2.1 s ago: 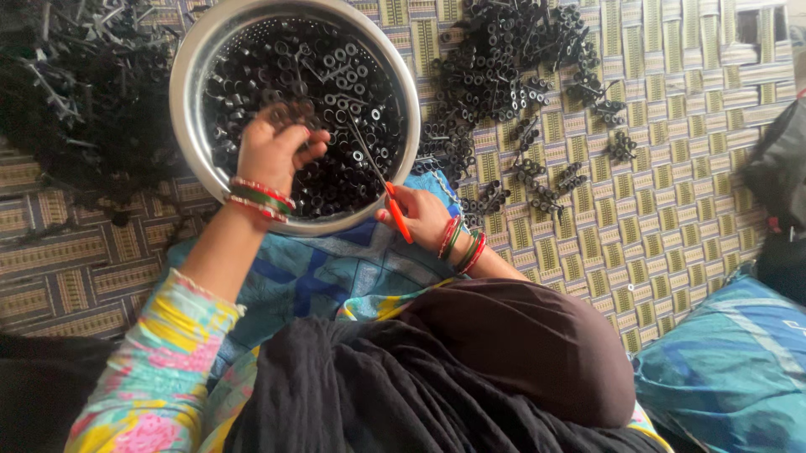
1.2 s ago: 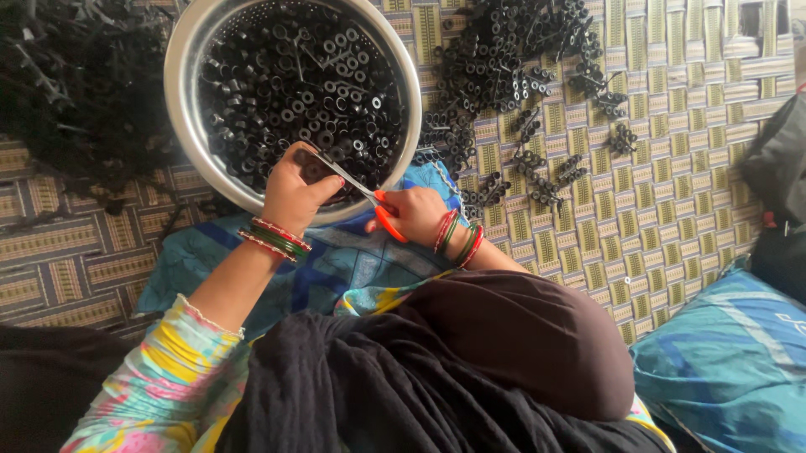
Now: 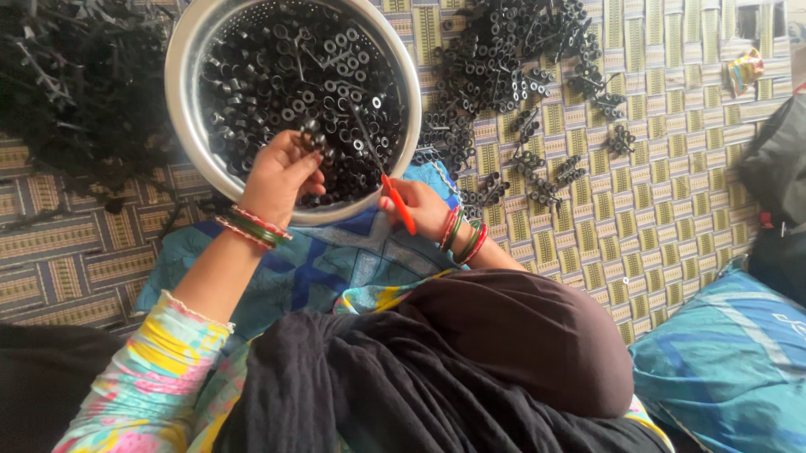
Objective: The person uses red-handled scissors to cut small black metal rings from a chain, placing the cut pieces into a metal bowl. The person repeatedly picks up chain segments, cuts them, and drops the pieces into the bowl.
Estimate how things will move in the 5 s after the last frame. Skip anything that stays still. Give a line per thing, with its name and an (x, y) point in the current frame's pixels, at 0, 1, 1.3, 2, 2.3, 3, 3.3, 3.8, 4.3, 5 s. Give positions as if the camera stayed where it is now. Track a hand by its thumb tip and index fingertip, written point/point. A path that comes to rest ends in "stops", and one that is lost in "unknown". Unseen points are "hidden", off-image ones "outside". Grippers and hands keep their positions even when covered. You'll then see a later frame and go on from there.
red-handled scissors: (384, 177) (372, 193) (372, 192) (378, 181) (383, 178) (381, 179) (387, 172) (377, 182) (374, 179) (372, 188)
black ring chain segment: (314, 138) (338, 176) (348, 193) hidden hidden hidden hidden hidden hidden hidden
black ring chain segment: hidden hidden hidden hidden hidden (291, 51) (311, 107) (322, 140) (323, 147) (328, 163)
left hand: (319, 152)/(318, 146) (347, 183)/(338, 177) (352, 192)/(345, 188) (311, 64)/(293, 34) (309, 56)/(296, 19) (308, 63)/(282, 19) (314, 114)/(303, 81) (334, 148)/(323, 129) (345, 156)/(321, 127) (350, 174)/(342, 158)
right hand: (379, 201)/(382, 206) (367, 224)/(380, 215) (373, 221)/(378, 220) (373, 205)/(384, 222) (376, 201)/(388, 219) (378, 201)/(378, 212) (380, 193)/(384, 201) (371, 212)/(387, 201) (368, 213)/(386, 193) (365, 217)/(385, 207)

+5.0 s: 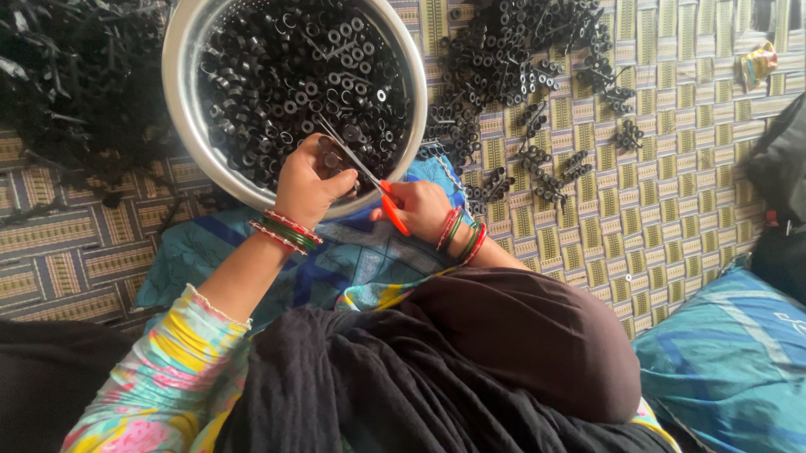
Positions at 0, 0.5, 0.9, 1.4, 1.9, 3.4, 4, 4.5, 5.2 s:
red-handled scissors: (377, 185) (377, 182) (386, 172) (371, 188) (391, 168) (414, 161) (417, 163) (413, 161) (383, 180)
black ring chain segment: (332, 160) (328, 165) (326, 140) (333, 162) hidden hidden hidden hidden hidden
black ring chain segment: hidden hidden hidden hidden hidden hidden hidden (280, 80) (320, 132)
left hand: (355, 172)/(347, 155) (342, 177)/(351, 170) (330, 146)/(327, 138) (341, 163)/(331, 158) (86, 61)/(108, 58) (386, 175)/(387, 130) (273, 70)/(249, 28) (285, 86)/(275, 74) (339, 143)/(324, 121)
right hand: (369, 215)/(390, 205) (373, 207)/(391, 207) (383, 195)/(388, 204) (368, 221)/(387, 208) (385, 188)/(384, 197) (396, 176)/(394, 186) (400, 178)/(398, 189) (391, 193)/(388, 169) (377, 211)/(395, 194)

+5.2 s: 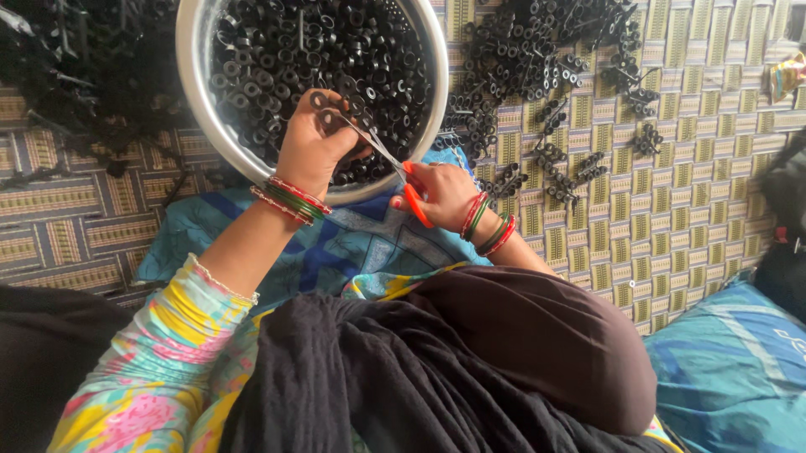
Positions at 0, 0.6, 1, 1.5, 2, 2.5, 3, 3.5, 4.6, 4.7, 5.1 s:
black ring chain segment: (340, 115) (350, 134) (347, 140) (344, 147) (343, 128) (350, 139) (359, 153) (351, 160) hidden hidden hidden
black ring chain segment: hidden hidden hidden hidden hidden hidden hidden hidden (311, 113) (327, 114) (343, 135)
left hand: (359, 128)/(346, 104) (370, 157)/(362, 137) (370, 160)/(362, 141) (360, 163)/(369, 155) (354, 137)/(346, 129) (357, 151)/(350, 137) (365, 164)/(363, 149) (357, 174)/(354, 149) (324, 120)/(307, 103) (340, 124)/(326, 110) (365, 151)/(350, 125)
right hand: (392, 201)/(410, 185) (387, 203)/(409, 188) (386, 202)/(403, 187) (393, 194)/(408, 198) (386, 209)/(399, 184) (386, 207)/(403, 197) (388, 208)/(402, 201) (383, 206)/(401, 206) (389, 196)/(403, 185) (385, 202)/(405, 179) (385, 209)/(406, 191)

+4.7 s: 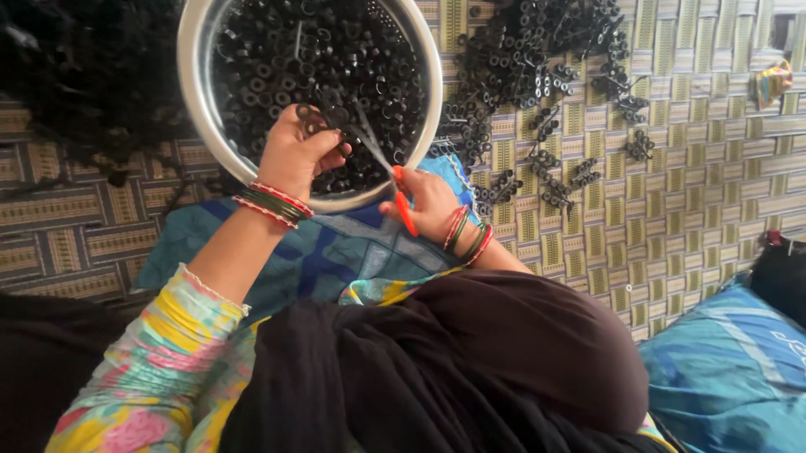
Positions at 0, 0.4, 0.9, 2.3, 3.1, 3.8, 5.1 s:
red-handled scissors: (393, 174) (388, 182) (389, 184) (386, 187) (385, 189) (397, 175) (393, 180)
black ring chain segment: (324, 122) (339, 142) (351, 155) (339, 141) (352, 167) hidden hidden
black ring chain segment: (298, 43) (298, 43) (298, 43) (298, 43) (298, 43) hidden (346, 140)
left hand: (336, 132)/(322, 119) (361, 158)/(346, 133) (370, 173)/(366, 155) (348, 152)/(338, 138) (358, 172)/(347, 158) (287, 56)/(329, 8) (366, 157)/(359, 143)
right hand: (381, 207)/(400, 185) (381, 214)/(402, 196) (382, 215)/(395, 196) (384, 222)/(396, 206) (380, 218)/(395, 208) (392, 198)/(396, 206) (387, 210)/(399, 191)

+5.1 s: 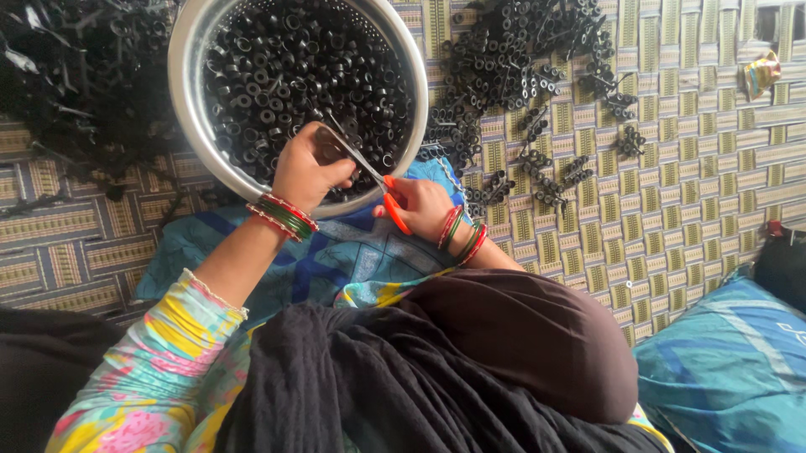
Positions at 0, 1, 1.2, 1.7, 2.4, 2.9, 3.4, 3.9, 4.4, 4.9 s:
black ring chain segment: (332, 146) (331, 153) (330, 141) (338, 155) (345, 184) hidden hidden hidden hidden hidden
black ring chain segment: (267, 96) (267, 96) (267, 96) (267, 96) (267, 96) (279, 110) (290, 123) (306, 118) (319, 130) (330, 154)
left hand: (351, 161)/(344, 147) (334, 159)/(337, 149) (337, 147)/(330, 140) (344, 164)/(335, 157) (351, 181)/(343, 175) (251, 71)/(237, 68) (307, 133)/(291, 115) (315, 122)/(314, 117) (337, 149)/(329, 134) (348, 172)/(344, 153)
right hand: (375, 213)/(387, 194) (388, 195)/(389, 201) (378, 217)/(391, 205) (374, 218)/(386, 210) (372, 216)/(381, 209) (375, 202)/(390, 218) (378, 202)/(387, 215) (372, 206)/(390, 214) (374, 214)/(391, 196) (371, 216)/(382, 197)

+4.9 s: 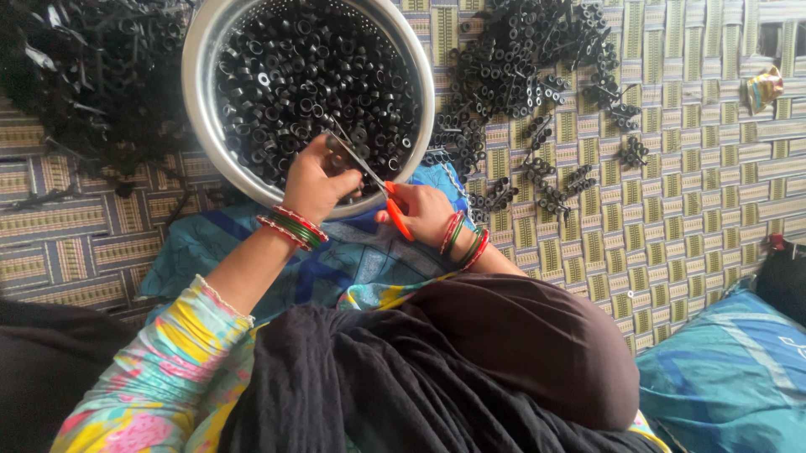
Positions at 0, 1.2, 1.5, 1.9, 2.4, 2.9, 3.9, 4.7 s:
red-handled scissors: (382, 186) (382, 189) (381, 193) (377, 193) (379, 193) (383, 188) (421, 172) (415, 178)
black ring chain segment: (339, 156) (330, 140) (332, 152) (336, 162) (347, 175) (334, 178) hidden hidden
left hand: (355, 173)/(352, 155) (341, 152)/(338, 145) (338, 156)/(329, 151) (347, 170)/(338, 161) (355, 184)/(352, 167) (342, 187)/(340, 171) (408, 141)/(418, 112) (416, 130)/(417, 101)
right hand: (376, 218)/(388, 200) (381, 220)/(391, 212) (379, 224)/(391, 216) (374, 225)/(389, 216) (375, 224)/(386, 212) (373, 213)/(384, 215) (414, 181)/(411, 204) (396, 182)/(399, 173)

